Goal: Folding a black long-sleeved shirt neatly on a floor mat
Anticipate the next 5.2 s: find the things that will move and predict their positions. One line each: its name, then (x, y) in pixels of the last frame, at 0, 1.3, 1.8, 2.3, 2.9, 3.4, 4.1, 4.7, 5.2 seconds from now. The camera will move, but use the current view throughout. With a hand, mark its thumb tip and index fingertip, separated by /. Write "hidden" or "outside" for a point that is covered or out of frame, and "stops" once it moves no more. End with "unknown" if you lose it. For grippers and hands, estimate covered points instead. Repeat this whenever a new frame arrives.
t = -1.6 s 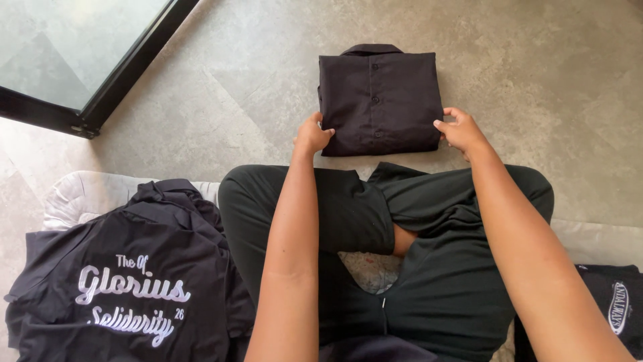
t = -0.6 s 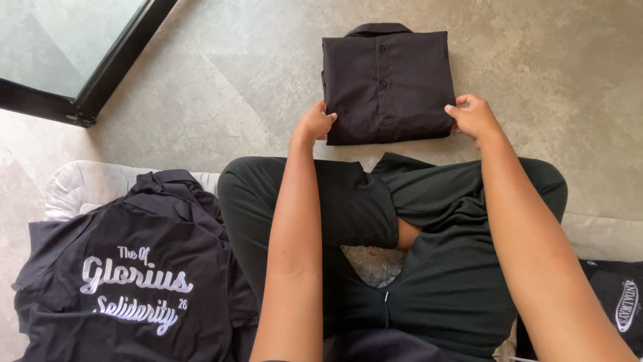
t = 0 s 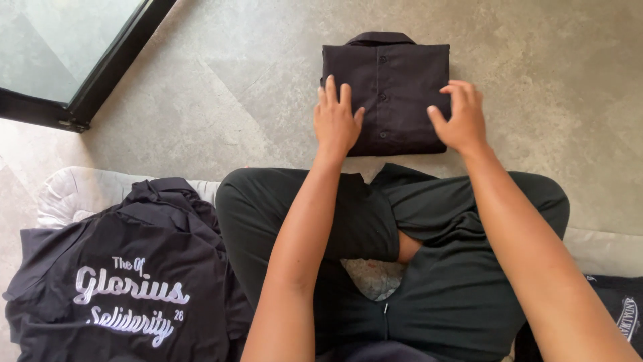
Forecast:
folded black button-up shirt: (386, 97) (387, 81) (386, 81) (387, 78) (386, 77) (387, 75) (385, 79) (384, 85) (384, 94)
left hand: (361, 112)/(344, 89) (383, 81)/(364, 48) (381, 75)/(363, 48) (382, 69)/(379, 44) (382, 68)/(378, 44) (374, 59)/(360, 35) (372, 64)/(358, 38) (376, 67)/(358, 43) (375, 81)/(356, 53)
right hand: (434, 109)/(444, 93) (382, 78)/(394, 45) (385, 76)/(394, 49) (389, 64)/(390, 42) (375, 70)/(383, 47) (381, 62)/(386, 43) (392, 63)/(399, 38) (390, 67)/(399, 44) (388, 78)/(398, 55)

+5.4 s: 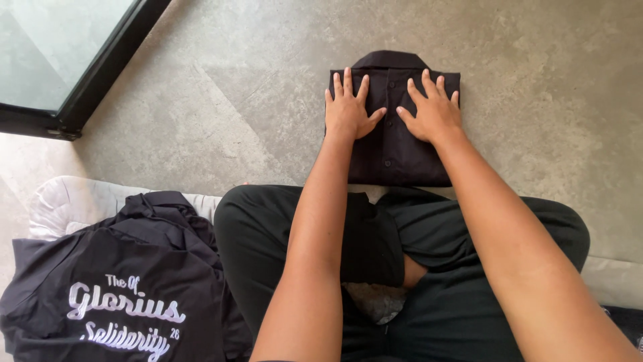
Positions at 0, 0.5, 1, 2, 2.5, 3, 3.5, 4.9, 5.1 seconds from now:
folded black button-up shirt: (393, 123) (394, 142) (393, 148) (393, 142) (395, 139) (399, 97) stops
left hand: (386, 110)/(366, 77) (384, 158)/(375, 119) (382, 198)/(375, 151) (394, 185)/(386, 148) (383, 197)/(382, 150) (388, 167)/(383, 131) (393, 180)/(396, 137) (395, 182)/(397, 138) (391, 175)/(394, 136)
right hand: (400, 109)/(411, 82) (402, 132)/(413, 104) (394, 165)/(401, 138) (395, 168)/(388, 143) (409, 170)/(420, 121) (417, 162)/(428, 117) (404, 165)/(414, 129) (454, 141)/(461, 133) (454, 142)/(465, 136)

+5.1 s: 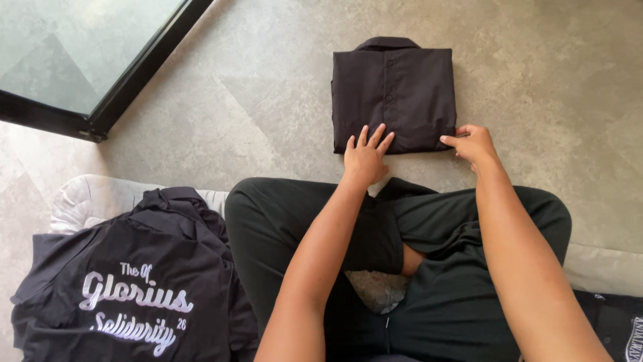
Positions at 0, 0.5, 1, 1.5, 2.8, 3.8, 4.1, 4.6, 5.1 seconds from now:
folded black button-up shirt: (394, 99) (394, 98) (393, 100) (392, 99) (394, 99) (409, 107) (410, 112) (410, 114) (405, 117)
left hand: (387, 170)/(389, 135) (386, 153)/(371, 126) (381, 161)/(356, 131) (382, 162)/(362, 127) (341, 139)/(332, 139) (362, 99)/(343, 104) (361, 88)/(349, 106) (363, 80)/(345, 94) (352, 85)/(341, 79)
right hand: (444, 140)/(453, 135) (439, 136)/(466, 117) (420, 136)/(442, 118) (390, 150)/(393, 125) (432, 135)/(448, 114) (452, 106)/(471, 99) (455, 99)/(461, 105) (453, 80)/(459, 88) (459, 88)/(473, 75)

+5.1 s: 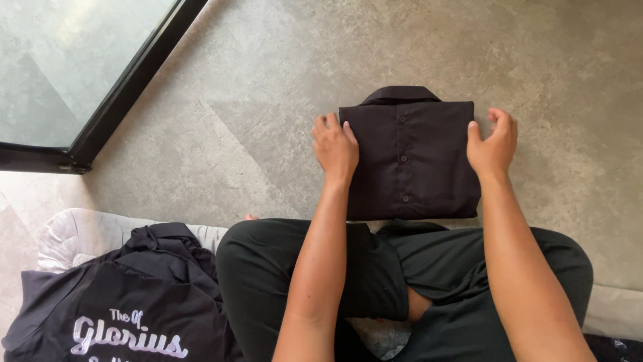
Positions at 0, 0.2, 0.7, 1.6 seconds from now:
left hand: (349, 124)/(337, 116) (389, 133)/(372, 105) (389, 141)/(370, 113) (369, 128)/(356, 107)
right hand: (469, 124)/(486, 111) (417, 137)/(424, 111) (417, 135)/(434, 106) (423, 132)/(436, 108)

